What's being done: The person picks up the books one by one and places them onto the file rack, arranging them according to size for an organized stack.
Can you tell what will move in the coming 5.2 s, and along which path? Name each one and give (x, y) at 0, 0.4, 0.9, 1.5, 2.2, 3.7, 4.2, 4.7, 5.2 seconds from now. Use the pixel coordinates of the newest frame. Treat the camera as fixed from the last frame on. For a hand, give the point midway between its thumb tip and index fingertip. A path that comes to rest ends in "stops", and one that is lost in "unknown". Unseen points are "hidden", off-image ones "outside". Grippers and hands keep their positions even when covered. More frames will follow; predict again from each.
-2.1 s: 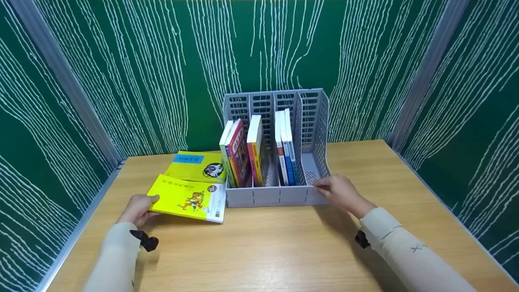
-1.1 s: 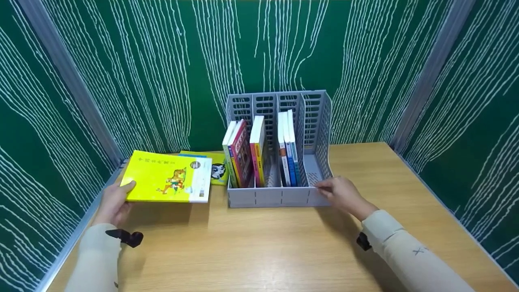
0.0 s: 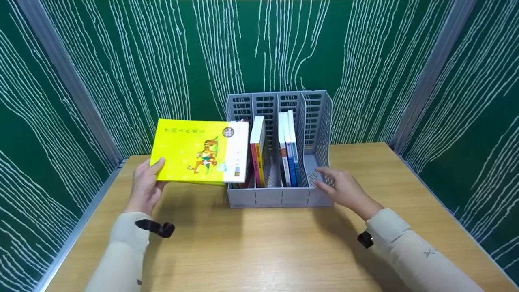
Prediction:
yellow book with cartoon tiger and white band: (200, 151) (219, 146) (247, 143) (280, 144) (296, 150) (326, 116) (318, 124) (311, 132) (308, 137)
left hand: (172, 151) (193, 148) (219, 145) (251, 148) (266, 156) (260, 178) (264, 190) stops
right hand: (325, 174) (320, 158) (301, 167) (290, 171) (300, 159) (335, 132) (327, 137) (319, 144) (315, 152)

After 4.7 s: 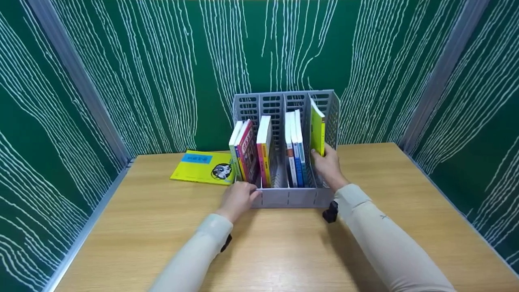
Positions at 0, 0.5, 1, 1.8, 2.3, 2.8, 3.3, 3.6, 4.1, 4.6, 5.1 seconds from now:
yellow book with blue title label: (204, 168) (204, 168) (204, 168) (204, 168) (204, 168) (204, 166) (201, 180) (199, 189) (201, 193) stops
left hand: (270, 190) (270, 190) (270, 190) (232, 170) (233, 176) (231, 188) (227, 198) (226, 208) (201, 195) (187, 202) (188, 204)
right hand: (326, 145) (322, 153) (323, 156) (326, 183) (323, 189) stops

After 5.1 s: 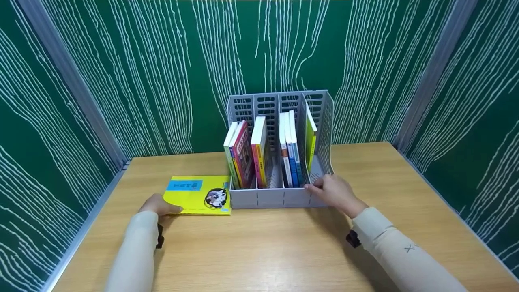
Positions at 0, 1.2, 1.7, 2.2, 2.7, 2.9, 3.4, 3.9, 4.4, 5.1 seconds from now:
yellow book with blue title label: (196, 195) (193, 183) (191, 167) (182, 144) (174, 120) (177, 114) (215, 118) (257, 130) (283, 137) (304, 126)
left hand: (183, 205) (175, 176) (175, 159) (167, 146) (154, 135) (153, 131) (185, 133) (225, 143) (251, 147) (254, 144)
right hand: (319, 189) (319, 190) (319, 191) (318, 186) (316, 170) (314, 163) (303, 153) (288, 160) (290, 153) (314, 133)

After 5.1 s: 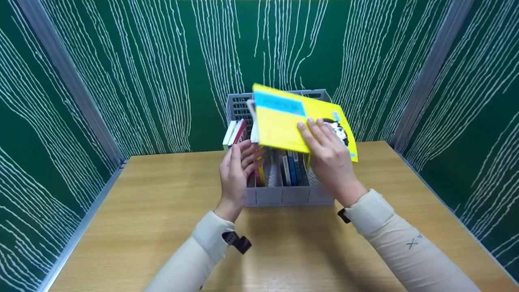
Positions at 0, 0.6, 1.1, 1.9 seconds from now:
yellow book with blue title label: (304, 123) (326, 99) (326, 122) (318, 137)
left hand: (254, 142) (257, 161) (265, 178) (267, 188)
right hand: (313, 131) (343, 116) (333, 132) (326, 141)

